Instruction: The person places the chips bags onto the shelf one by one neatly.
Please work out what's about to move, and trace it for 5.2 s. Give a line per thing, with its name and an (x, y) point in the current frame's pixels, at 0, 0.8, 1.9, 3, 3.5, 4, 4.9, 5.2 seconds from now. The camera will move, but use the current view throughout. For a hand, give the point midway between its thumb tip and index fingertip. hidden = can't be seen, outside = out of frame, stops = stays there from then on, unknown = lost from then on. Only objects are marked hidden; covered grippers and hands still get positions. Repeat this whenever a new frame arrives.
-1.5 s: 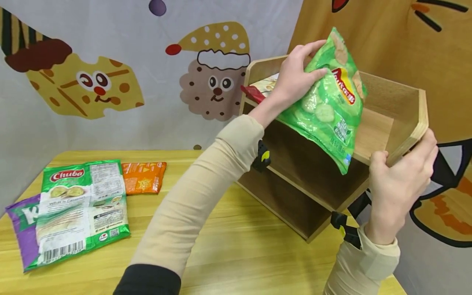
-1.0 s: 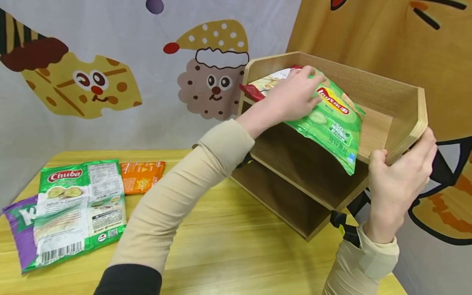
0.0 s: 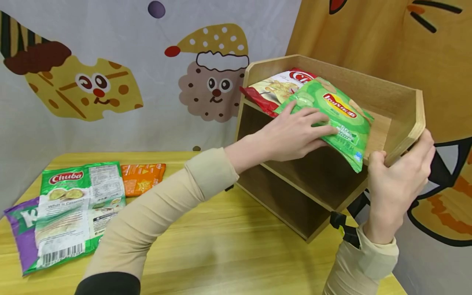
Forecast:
light green Lay's chips bag: (330, 119) (344, 118) (340, 113) stops
left hand: (334, 138) (345, 136) (341, 135) (175, 169) (137, 193) (126, 197) (119, 193) (117, 191)

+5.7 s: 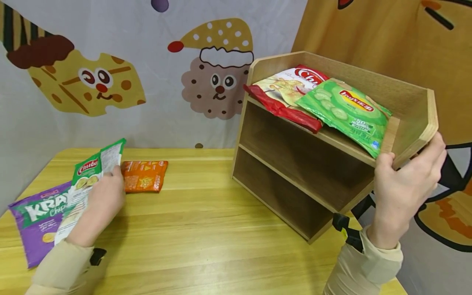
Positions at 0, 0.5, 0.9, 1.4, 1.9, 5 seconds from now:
green and white Chuba chips bag: (88, 193) (119, 177) (139, 180) (165, 177) (161, 185) (176, 183)
left hand: (115, 181) (114, 163) (127, 160) (148, 164) (145, 166) (170, 207)

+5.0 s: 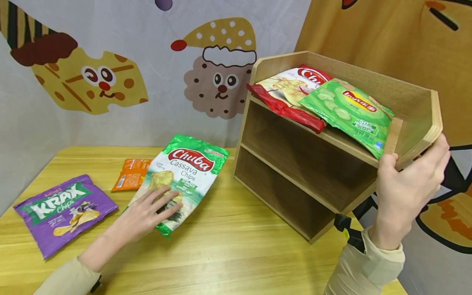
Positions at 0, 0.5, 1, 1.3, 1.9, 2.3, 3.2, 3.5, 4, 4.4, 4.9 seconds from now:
green and white Chuba chips bag: (179, 182) (211, 184) (250, 179) (262, 167) (276, 147) (284, 146) stops
left hand: (172, 206) (196, 217) (233, 211) (254, 191) (280, 161) (288, 151) (284, 158) (282, 162) (264, 165) (227, 163) (176, 170)

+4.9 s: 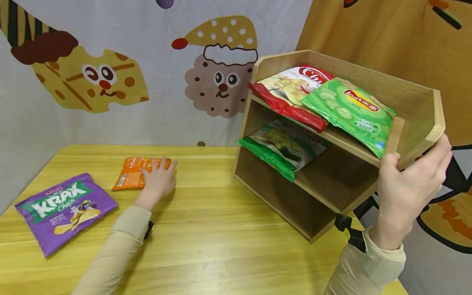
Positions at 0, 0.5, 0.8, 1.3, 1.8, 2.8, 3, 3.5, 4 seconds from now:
small orange chips bag: (142, 173) (142, 172) (144, 171) (152, 165) (185, 161) (205, 195) (204, 193) (204, 191) (203, 188)
left hand: (176, 169) (164, 172) (164, 169) (171, 166) (186, 164) (205, 185) (216, 199) (218, 202) (210, 197)

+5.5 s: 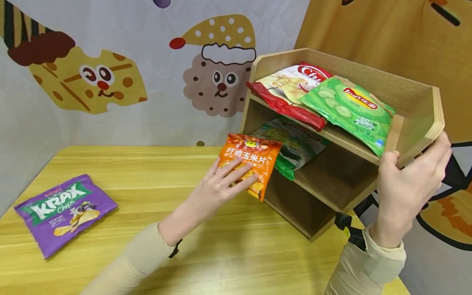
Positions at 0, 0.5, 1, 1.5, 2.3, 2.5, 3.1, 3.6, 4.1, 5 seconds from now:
small orange chips bag: (246, 166) (291, 164) (310, 170) (323, 169) (328, 167) stops
left hand: (247, 177) (290, 178) (312, 182) (324, 185) (330, 187) (323, 187) (287, 191) (218, 185) (149, 195) (109, 199)

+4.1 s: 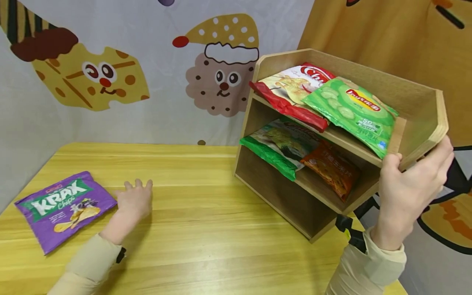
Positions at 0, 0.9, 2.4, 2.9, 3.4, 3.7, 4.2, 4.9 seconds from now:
purple Krax chips bag: (65, 209) (71, 206) (191, 191) (192, 191) (198, 194) (211, 196) (231, 199) (252, 192)
left hand: (150, 193) (109, 197) (201, 216) (190, 205) (194, 209) (199, 209) (212, 204) (241, 180)

